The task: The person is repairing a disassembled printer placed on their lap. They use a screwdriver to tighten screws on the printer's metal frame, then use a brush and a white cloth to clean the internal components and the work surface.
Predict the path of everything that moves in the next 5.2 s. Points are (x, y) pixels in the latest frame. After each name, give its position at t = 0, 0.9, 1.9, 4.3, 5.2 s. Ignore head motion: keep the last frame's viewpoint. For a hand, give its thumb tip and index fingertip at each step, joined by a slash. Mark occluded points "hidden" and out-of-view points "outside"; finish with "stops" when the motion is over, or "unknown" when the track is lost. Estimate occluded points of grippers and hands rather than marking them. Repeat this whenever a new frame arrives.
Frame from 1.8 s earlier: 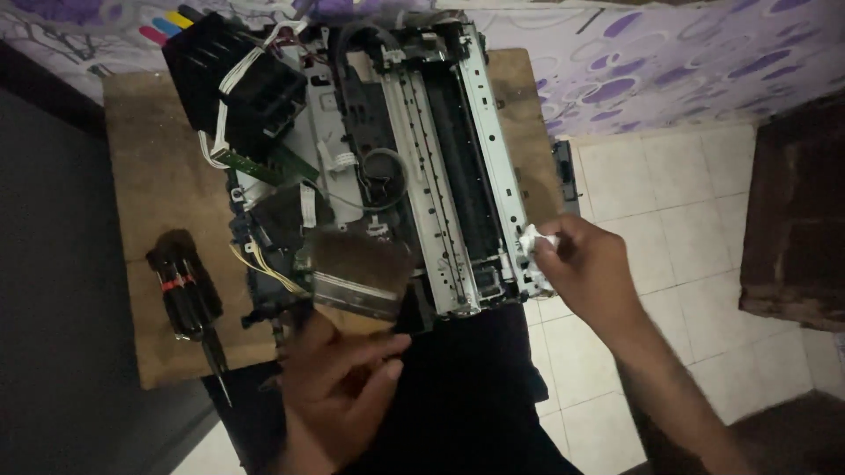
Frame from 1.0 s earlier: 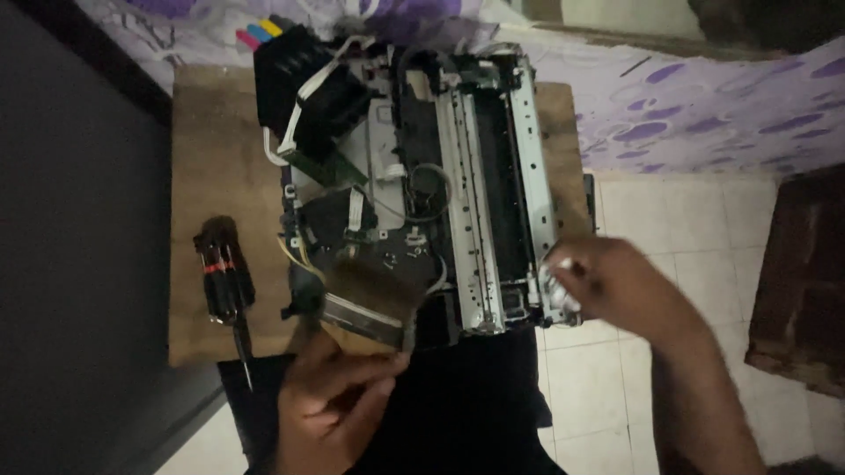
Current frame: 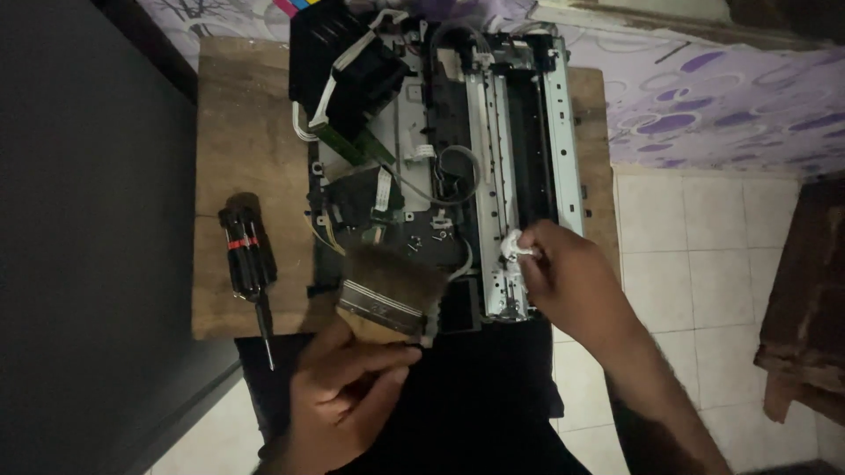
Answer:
wooden paintbrush with red tip: (380, 317) (391, 337) (393, 341) (573, 371) (610, 246)
crumpled white cloth: (516, 248) (516, 332) (536, 356) (411, 455) outside
left hand: (406, 363)/(417, 353) (416, 385)/(426, 375) (423, 388)/(431, 380) (427, 465)/(425, 392) (419, 470)/(439, 447)
right hand: (525, 261)/(522, 253) (534, 343)/(527, 327) (548, 352)/(544, 342) (567, 382)/(559, 381) (575, 282)/(577, 225)

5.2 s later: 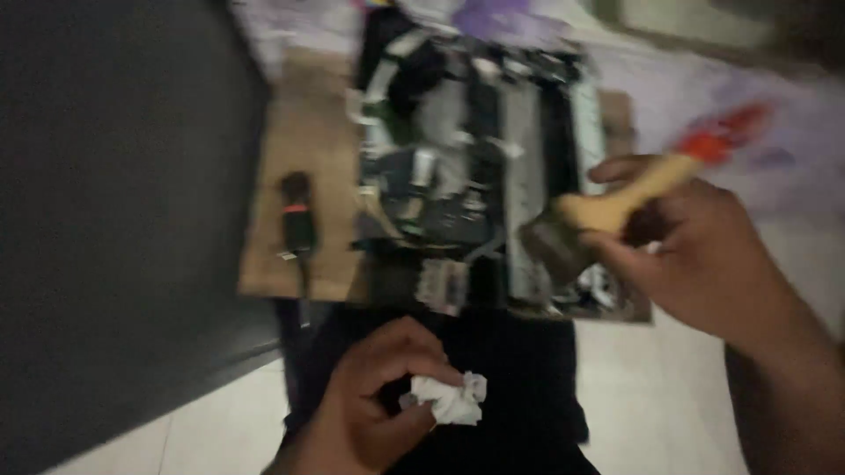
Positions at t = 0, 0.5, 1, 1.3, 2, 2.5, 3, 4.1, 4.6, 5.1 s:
wooden paintbrush with red tip: (621, 205) (288, 130) (321, 156) stops
crumpled white cloth: (449, 398) (259, 319) (375, 353) (655, 296) (623, 262) (613, 252) (610, 256) (618, 227) (574, 259) (352, 347)
black and red screwdriver: (300, 234) (300, 234) (300, 234) (300, 234) (300, 234) (300, 234) (300, 234) (295, 228) (291, 227) (281, 219)
left hand: (435, 388)/(454, 372) (238, 311)/(229, 278) (362, 339)/(351, 329) (519, 387)/(527, 317) (477, 351)/(490, 331) (489, 348)/(501, 332) (484, 348)/(496, 333) (310, 261)/(285, 221) (306, 268)/(266, 224) (346, 347)/(341, 306)
right hand: (587, 239)/(589, 187) (312, 157)/(303, 140) (374, 344)/(344, 301) (628, 318)/(629, 270) (617, 261)/(606, 249) (607, 257)/(601, 245) (601, 256)/(601, 245) (607, 224)/(612, 214) (556, 260)/(562, 251) (351, 367)/(335, 340)

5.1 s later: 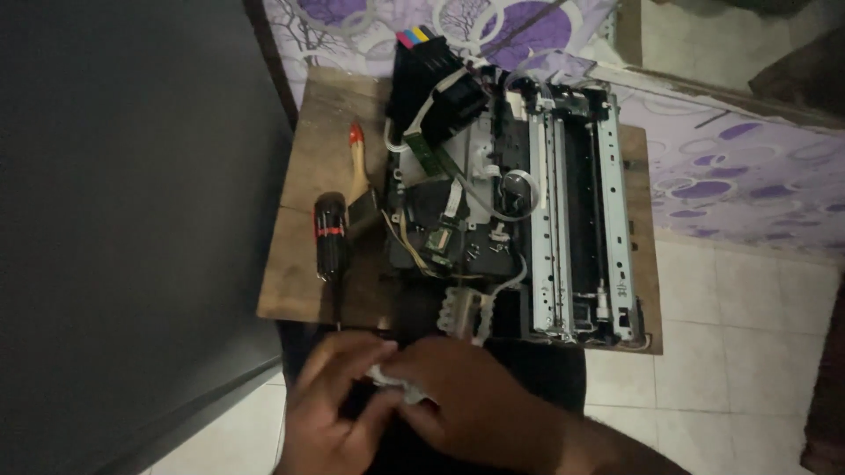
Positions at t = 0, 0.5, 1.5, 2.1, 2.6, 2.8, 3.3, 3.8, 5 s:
wooden paintbrush with red tip: (360, 181) (360, 181) (360, 181) (360, 181) (360, 181) (360, 181) (360, 181) (360, 181) (294, 229)
crumpled white cloth: (396, 384) (300, 238) (325, 172) stops
black and red screwdriver: (331, 248) (331, 248) (333, 244) (330, 284) (323, 284) (321, 281) (324, 282) hidden (357, 286)
left hand: (394, 387)/(389, 344) (267, 220)/(283, 200) (347, 252)/(311, 215) (320, 308)/(328, 303) (322, 311)/(311, 277) (332, 301)/(308, 270) (334, 282)/(317, 225) (352, 228)/(365, 211) (272, 282)/(258, 284)
right hand: (395, 405)/(378, 375) (414, 447)/(395, 403) (420, 465)/(401, 435) (449, 474)/(423, 445) outside/(412, 450) outside/(405, 448) (432, 473)/(407, 442) outside/(421, 456) outside/(441, 456)

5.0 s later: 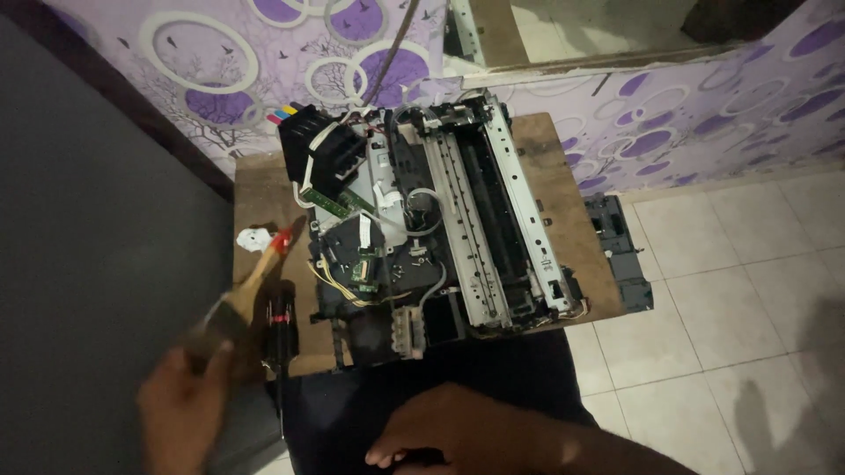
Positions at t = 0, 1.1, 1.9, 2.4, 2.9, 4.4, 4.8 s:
wooden paintbrush with red tip: (242, 298) (665, 244) (621, 255) (603, 272) (618, 247) (618, 259) (619, 262)
left hand: (226, 349)/(218, 354) (334, 391)/(332, 363) (349, 381)/(352, 361) (359, 382)/(361, 363) (361, 384)/(367, 367) (372, 387)/(379, 372) (371, 389)/(375, 372)
right hand: outside/(368, 461) (632, 245)/(627, 228) (596, 260)/(589, 274) (598, 269)/(587, 269) (605, 245)/(596, 249) (601, 262)/(599, 262) (599, 265)/(594, 267)

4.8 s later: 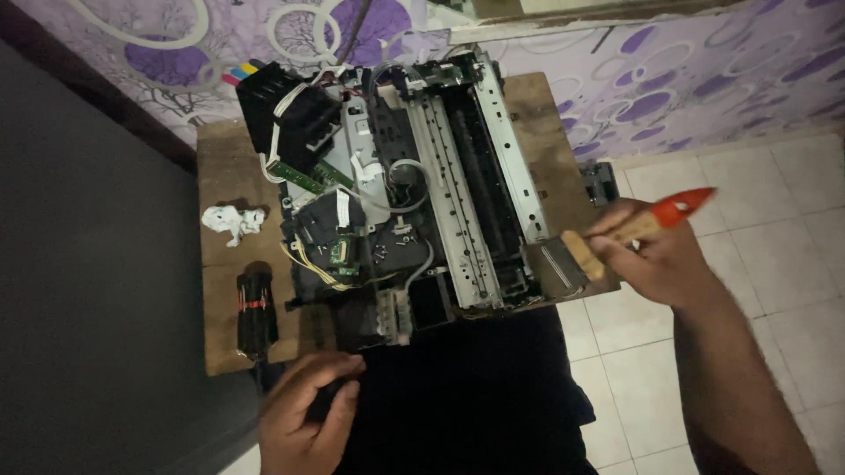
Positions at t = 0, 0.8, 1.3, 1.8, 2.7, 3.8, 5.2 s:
wooden paintbrush with red tip: (618, 240) (634, 190) (666, 220) (423, 396) (227, 234) stops
left hand: (355, 383)/(359, 364) (350, 381)/(357, 364) (323, 369)/(335, 353) (397, 468)/(377, 361) (247, 245)/(221, 236) (317, 240)/(281, 194) (245, 299)/(229, 288)
right hand: (596, 243)/(591, 245) (618, 188)/(612, 196) (645, 210)/(647, 210) (415, 405)/(416, 372) (534, 314)/(516, 286) (583, 274)/(570, 261) (544, 307)/(596, 220)

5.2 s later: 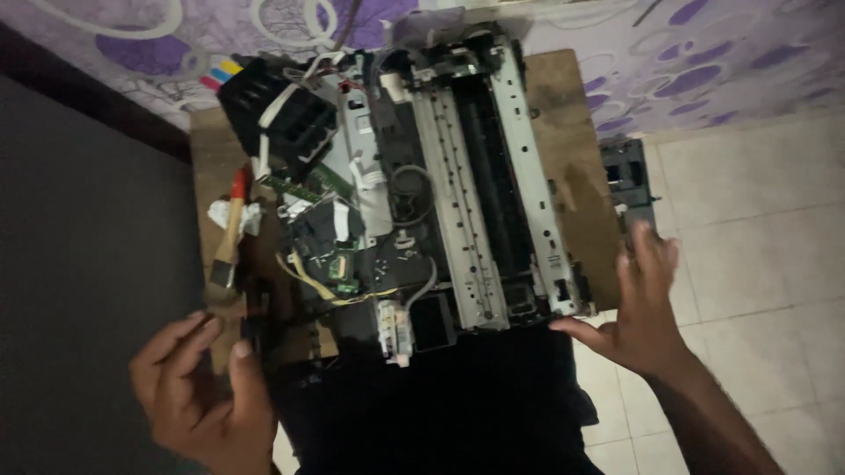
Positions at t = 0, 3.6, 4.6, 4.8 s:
black and red screwdriver: (253, 323) (763, 254) (796, 327) (799, 331)
left hand: (234, 338)/(218, 325) (405, 267)/(404, 270) (547, 332)/(561, 315) (549, 322)/(567, 328)
right hand: (553, 330)/(619, 255) (826, 258)/(824, 237) (830, 362)/(827, 289) (818, 373)/(827, 304)

